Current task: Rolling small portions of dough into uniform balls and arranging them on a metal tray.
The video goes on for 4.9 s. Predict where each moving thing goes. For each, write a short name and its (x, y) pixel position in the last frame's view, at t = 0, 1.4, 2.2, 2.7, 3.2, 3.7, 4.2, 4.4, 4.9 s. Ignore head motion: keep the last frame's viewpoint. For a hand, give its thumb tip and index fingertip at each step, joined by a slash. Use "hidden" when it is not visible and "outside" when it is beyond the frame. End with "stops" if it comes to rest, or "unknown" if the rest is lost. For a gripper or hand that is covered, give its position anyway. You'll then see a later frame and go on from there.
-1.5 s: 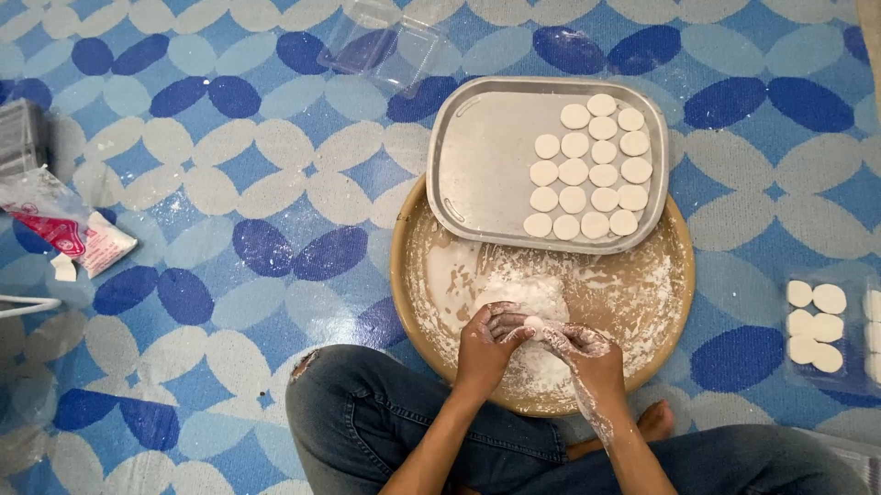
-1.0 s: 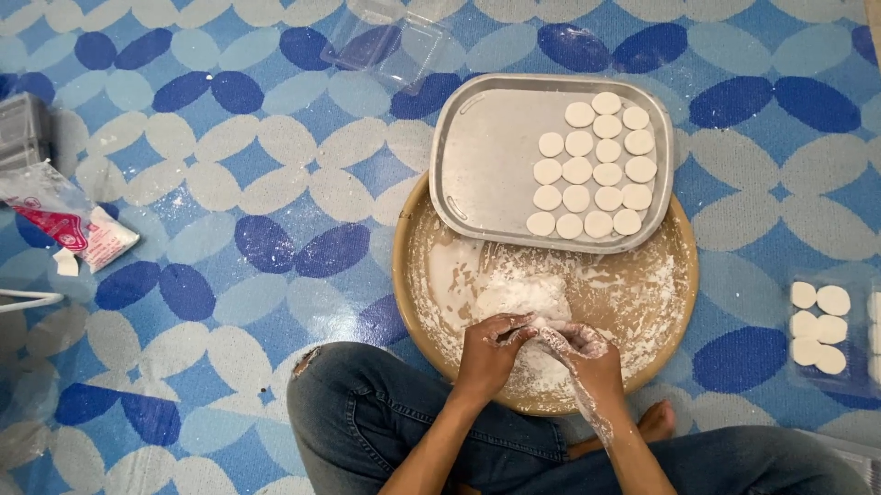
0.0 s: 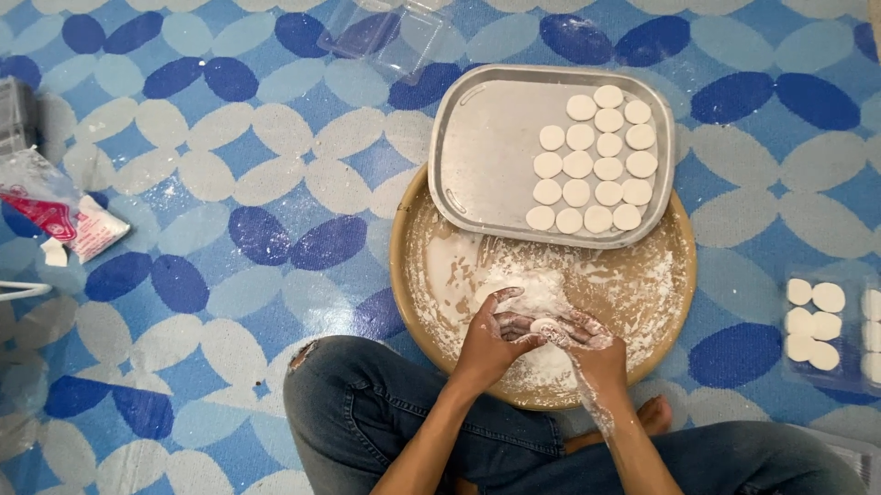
left hand: (543, 344)/(521, 292) (544, 346)/(524, 300) (547, 347)/(531, 306) (544, 344)/(529, 301) (541, 333)/(523, 300) (544, 343)/(526, 299) (549, 350)/(538, 312) (549, 348)/(530, 304) (539, 334)/(521, 296)
right hand: (553, 339)/(566, 318) (557, 345)/(570, 314) (567, 350)/(580, 315) (558, 344)/(567, 317) (568, 351)/(576, 314) (563, 342)/(574, 319) (548, 345)/(556, 312) (560, 344)/(570, 316) (561, 345)/(567, 312)

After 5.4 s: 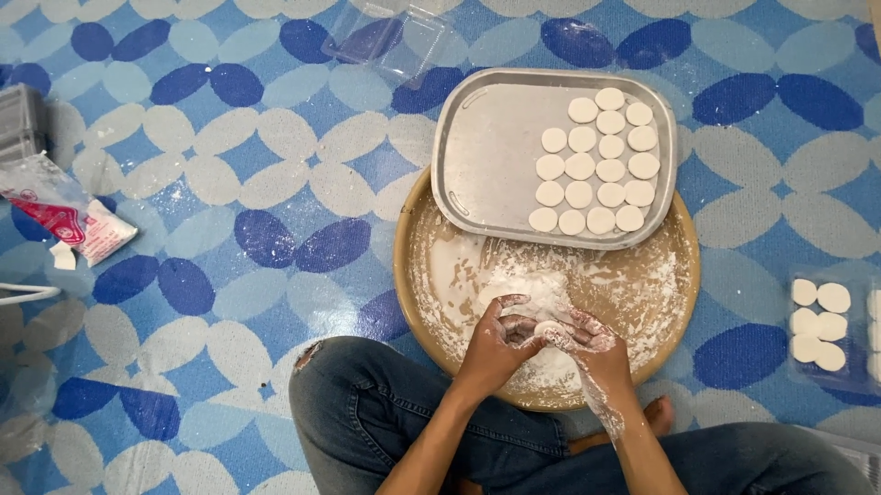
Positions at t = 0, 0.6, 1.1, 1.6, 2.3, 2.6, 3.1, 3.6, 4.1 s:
left hand: (546, 345)/(526, 303) (540, 339)/(525, 303) (534, 333)/(534, 322) (545, 339)/(533, 313) (544, 343)/(531, 302) (539, 337)/(537, 328) (541, 341)/(532, 314) (552, 351)/(533, 305) (539, 339)/(525, 309)

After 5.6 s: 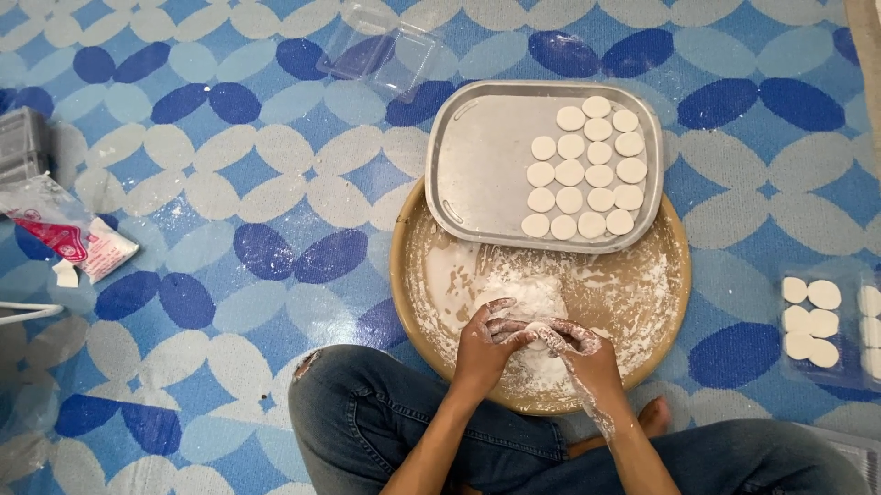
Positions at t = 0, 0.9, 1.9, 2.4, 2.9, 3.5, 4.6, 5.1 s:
small white dough disc: (537, 329) (539, 327) (536, 330) (540, 336) (536, 331) (534, 332) (515, 326) (523, 330)
left hand: (530, 341)/(515, 309) (535, 344)/(498, 310) (526, 338)/(522, 323) (533, 349)/(514, 312) (527, 343)/(516, 313) (527, 335)/(525, 320) (506, 325)/(511, 318) (520, 329)/(530, 315)
right hand: (556, 350)/(554, 327) (547, 341)/(551, 328) (552, 340)/(551, 325) (552, 341)/(559, 316) (556, 344)/(563, 312) (564, 338)/(566, 311) (548, 340)/(550, 319) (547, 342)/(549, 319)

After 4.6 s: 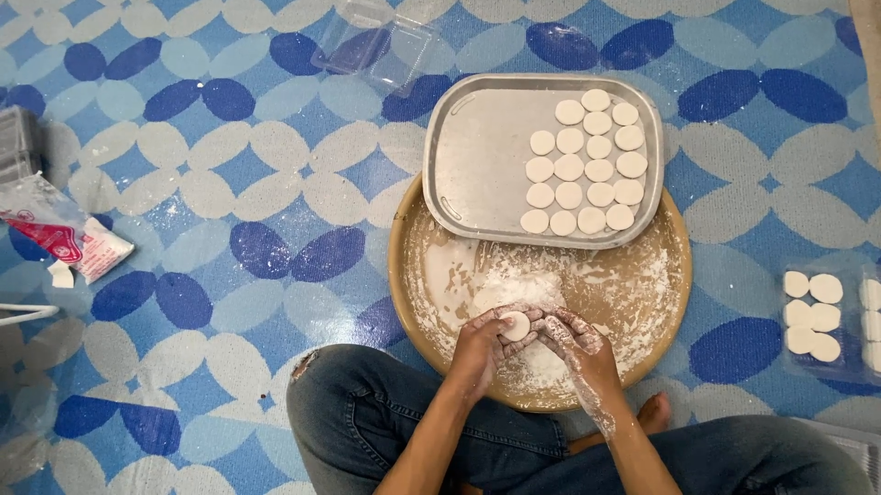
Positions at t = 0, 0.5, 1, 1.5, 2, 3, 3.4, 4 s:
small white dough disc: (515, 325) (522, 329) (527, 326) (532, 328) (530, 329) (540, 331) (537, 327) (534, 333)
left hand: (506, 324)/(510, 316) (519, 327)/(530, 313) (517, 321)/(533, 308) (529, 345)/(523, 319) (526, 338)/(527, 318) (534, 347)/(534, 323) (528, 347)/(526, 321) (529, 344)/(525, 320)
right hand: (547, 339)/(550, 317) (546, 340)/(549, 316) (522, 355)/(532, 332) (550, 345)/(555, 322) (549, 347)/(553, 327) (556, 349)/(561, 321) (558, 351)/(563, 323) (558, 354)/(568, 327)

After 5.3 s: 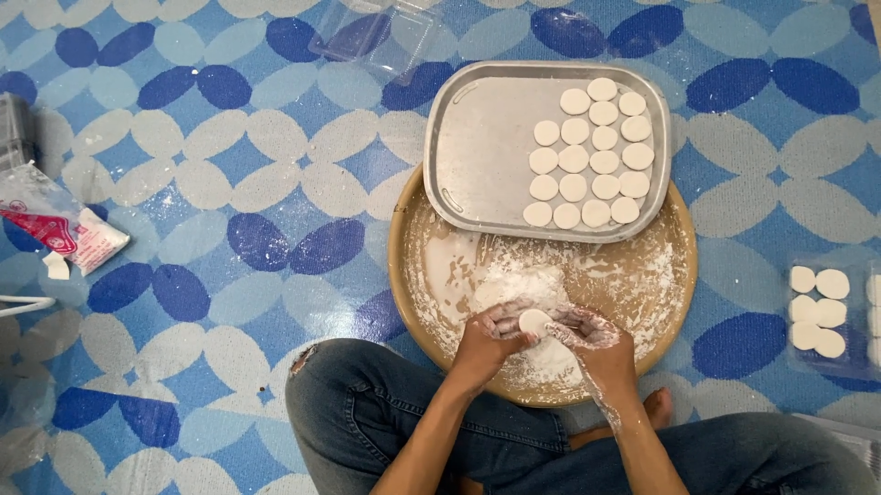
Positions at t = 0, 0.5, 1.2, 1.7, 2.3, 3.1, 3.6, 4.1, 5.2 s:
left hand: (531, 343)/(529, 306) (531, 325)/(537, 324) (529, 334)/(525, 316) (525, 328)/(523, 308) (534, 325)/(535, 316) (535, 328)/(534, 318) (531, 326)/(531, 318) (534, 337)/(531, 319) (536, 332)/(531, 321)

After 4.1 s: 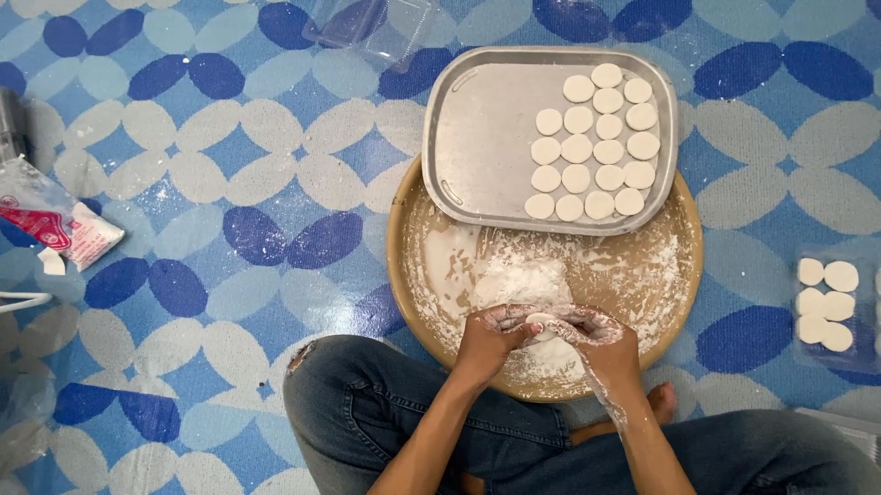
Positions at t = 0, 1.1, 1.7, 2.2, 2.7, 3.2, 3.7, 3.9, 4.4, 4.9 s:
left hand: (533, 332)/(531, 314) (536, 327)/(531, 316) (530, 332)/(532, 319) (533, 321)/(531, 306) (528, 319)/(522, 303) (530, 325)/(523, 302) (539, 339)/(526, 299) (540, 337)/(526, 296) (543, 338)/(524, 290) (540, 335)/(521, 286)

